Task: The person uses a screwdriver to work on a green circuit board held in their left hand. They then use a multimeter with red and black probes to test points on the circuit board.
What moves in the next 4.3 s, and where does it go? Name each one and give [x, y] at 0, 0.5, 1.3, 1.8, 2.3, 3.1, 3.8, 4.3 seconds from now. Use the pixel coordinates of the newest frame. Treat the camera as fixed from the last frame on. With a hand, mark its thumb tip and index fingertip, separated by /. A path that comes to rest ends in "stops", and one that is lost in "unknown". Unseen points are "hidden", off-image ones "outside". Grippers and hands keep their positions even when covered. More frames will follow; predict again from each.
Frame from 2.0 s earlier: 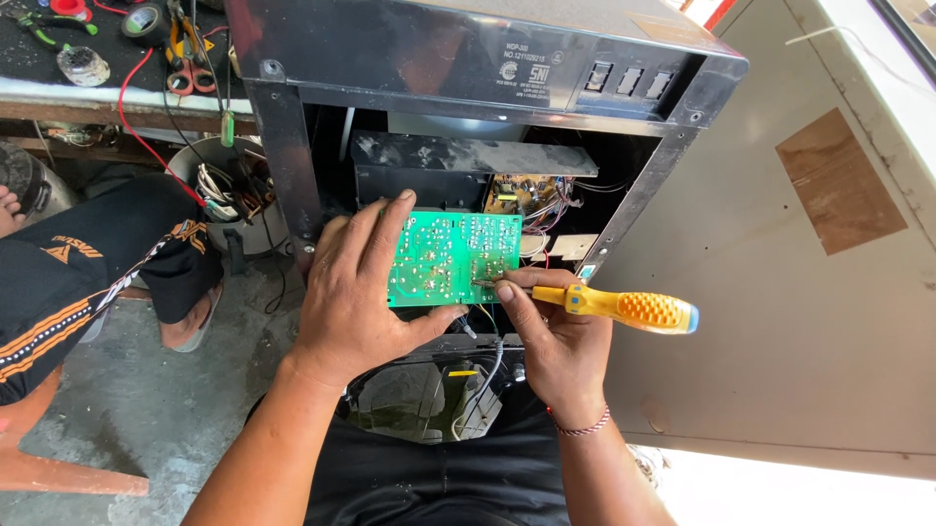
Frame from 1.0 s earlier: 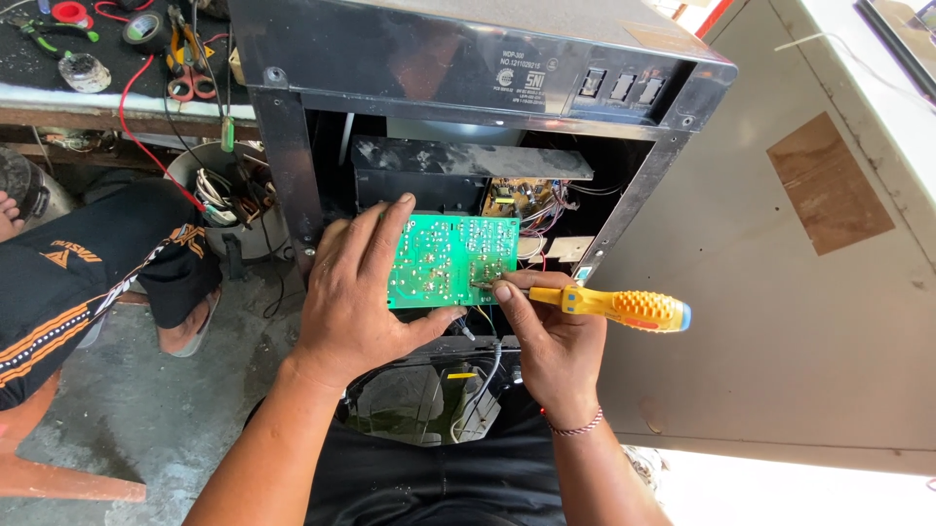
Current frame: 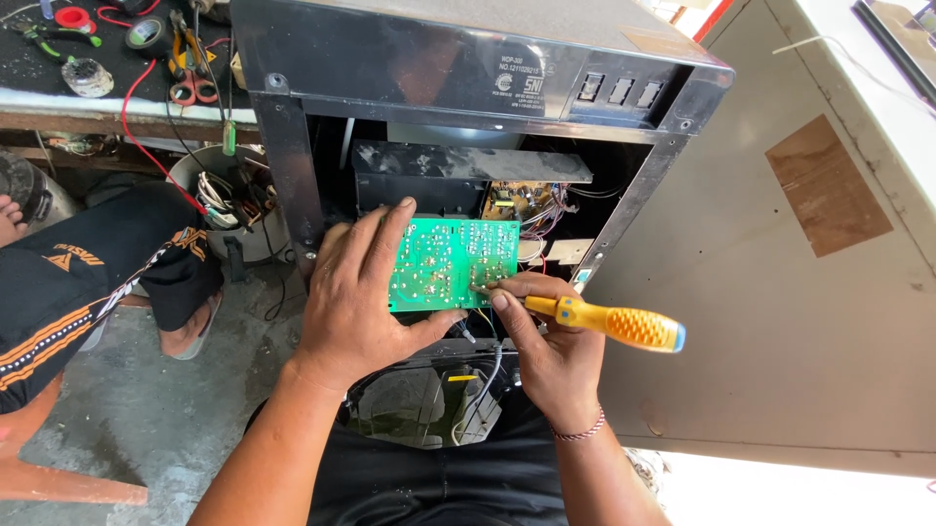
yellow-handled screwdriver: [579, 314] [552, 375] [525, 392] [522, 397] [549, 378] [635, 325] [708, 308] outside
right hand: [498, 298]/[505, 292] [485, 326]/[489, 320] [476, 331]/[479, 326] [476, 335]/[477, 329] [497, 311]/[500, 310] [548, 319]/[543, 316] [636, 368]/[652, 306] outside

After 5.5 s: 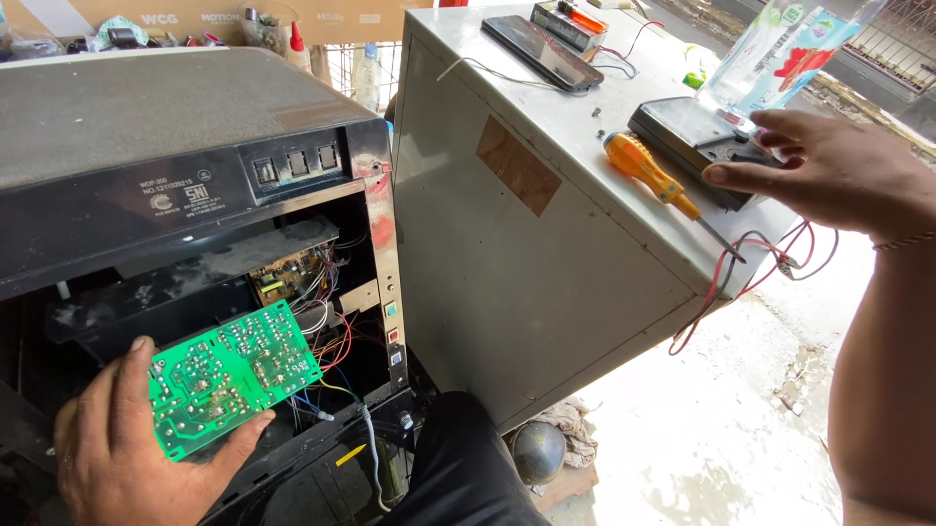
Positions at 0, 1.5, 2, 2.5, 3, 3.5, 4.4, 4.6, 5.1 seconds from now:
green circuit board: [230, 378] [230, 376] [227, 380] [261, 378] [240, 372] [232, 386] [248, 396] stops
black analog multimeter: [705, 146] hidden hidden hidden [696, 330] [596, 384] [336, 525] [349, 502] [342, 426]
left hand: [260, 411]/[141, 343] [265, 410]/[142, 341] [262, 415]/[140, 346] [260, 433]/[156, 344] [240, 436]/[144, 338] [267, 443]/[172, 377] outside/[361, 522] [338, 523]/[362, 510] [330, 443]/[347, 434]

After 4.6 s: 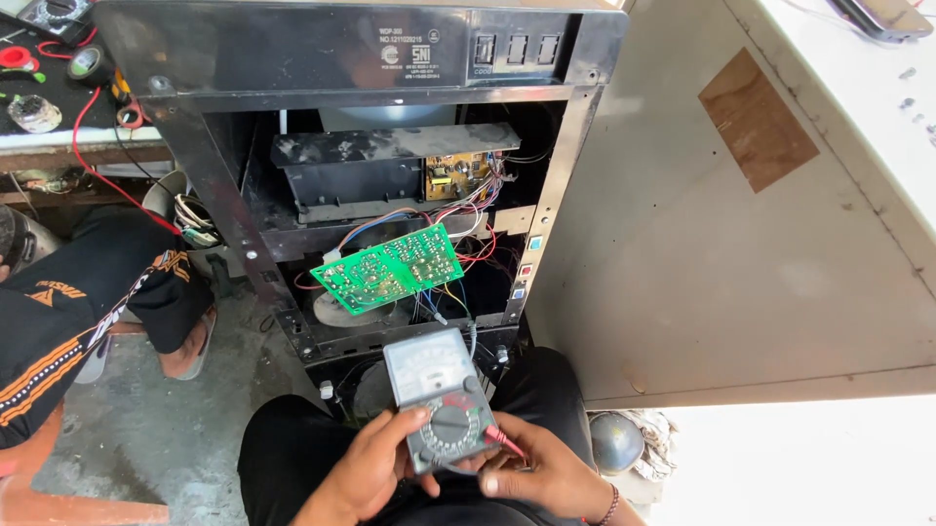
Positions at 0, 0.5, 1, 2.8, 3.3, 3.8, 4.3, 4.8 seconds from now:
black analog multimeter: [442, 397] [452, 332] [450, 325] [425, 403] [370, 395] [307, 386] [456, 342] [449, 308]
left hand: [425, 411]/[446, 410] [438, 341]/[452, 341] [432, 355]/[436, 355] [399, 458]/[388, 413] unknown
right hand: [483, 484]/[458, 428] [481, 368]/[472, 373] [471, 366]/[468, 363] unknown

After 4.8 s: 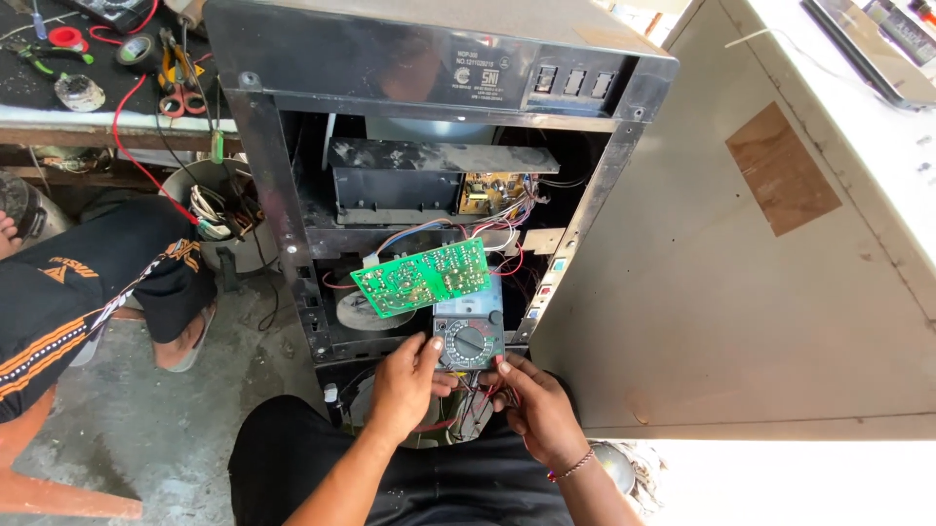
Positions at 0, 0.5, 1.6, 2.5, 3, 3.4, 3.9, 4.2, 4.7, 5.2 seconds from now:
black analog multimeter: [468, 319] [465, 337] [468, 328] [475, 336] [469, 317] [479, 312] stops
left hand: [438, 342]/[439, 344] [434, 362]/[435, 379] [437, 351]/[418, 321] [443, 362]/[433, 329] [439, 349]/[429, 315] [448, 342]/[439, 307] [450, 347]/[433, 310] [447, 343]/[436, 308] [441, 349]/[426, 315] [529, 513]/[546, 441]
right hand: [500, 364]/[490, 366] [493, 382]/[490, 386] [481, 389]/[495, 354] [497, 390]/[496, 376] [495, 367]/[492, 354] [501, 358]/[505, 341] [499, 367]/[511, 346] [495, 367]/[501, 355] [502, 379]/[513, 349] [539, 510]/[547, 493]

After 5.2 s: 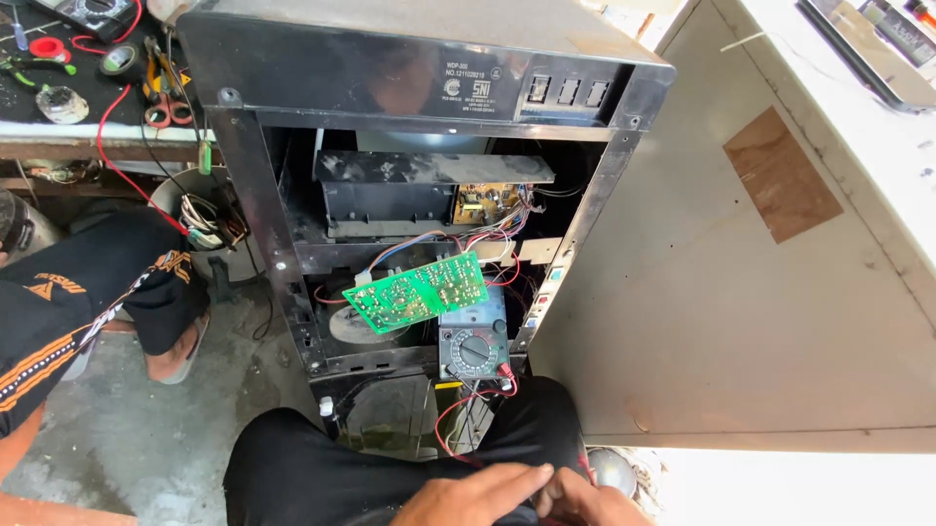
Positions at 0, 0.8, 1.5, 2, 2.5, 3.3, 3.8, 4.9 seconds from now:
red test probe: [586, 468] [589, 483] [465, 413] outside [417, 405] [469, 462] [427, 499] [415, 398]
black test probe: hidden hidden hidden [593, 462] [569, 457] [532, 450] [484, 484] [473, 399]
left hand: outside/[545, 457] [417, 485]/[422, 461] [422, 448]/[449, 446] [442, 515]/[464, 511] [397, 484]/[415, 437] [427, 515]/[447, 468] [458, 501]/[453, 475] [441, 379]/[448, 371]
right hand: outside/[547, 508] [573, 500]/[555, 485] [548, 484]/[530, 444] [589, 473]/[572, 462] outside [536, 440]/[507, 412] [483, 488]/[460, 468] [496, 373]/[505, 365]

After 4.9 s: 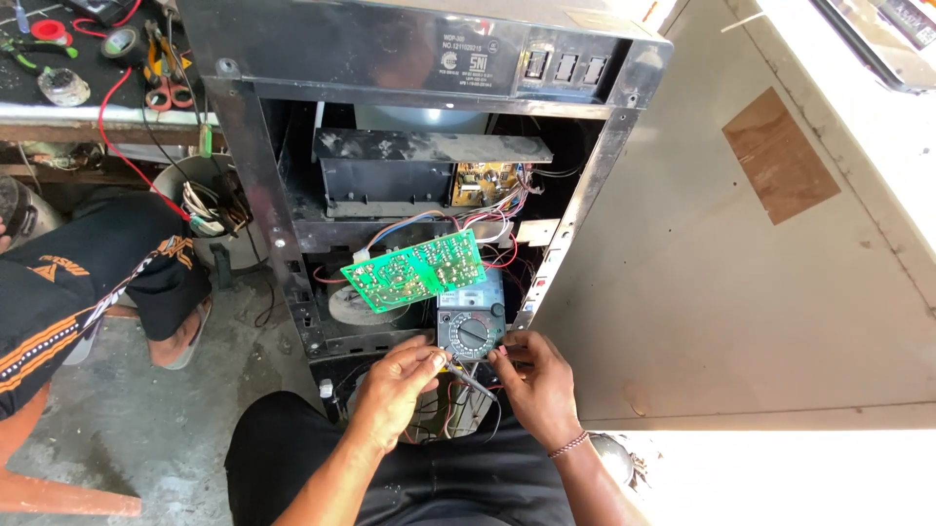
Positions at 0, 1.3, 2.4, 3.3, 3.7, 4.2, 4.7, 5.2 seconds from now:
green circuit board: [417, 270] [417, 270] [417, 270] [417, 270] [417, 270] [415, 264] [415, 212] [415, 201]
red test probe: [414, 380] [415, 379] [415, 385] [398, 399] [378, 385] [345, 325] [321, 260] [322, 256]
black test probe: [471, 381] [472, 376] [470, 372] [460, 402] [515, 379] [508, 278] [495, 259] [503, 245]
left hand: [439, 361]/[446, 353] [438, 352]/[449, 344] [435, 350]/[446, 343] [428, 387]/[441, 380] [410, 375]/[413, 340] [371, 306]/[351, 278] [341, 232]/[358, 203] [349, 228]/[357, 199]
right hand: [494, 355]/[503, 348] [493, 350]/[501, 347] [497, 343]/[507, 354] [489, 405]/[481, 382] [506, 393]/[502, 386] [484, 291]/[496, 289] [471, 269]/[484, 259] [477, 252]/[490, 244]

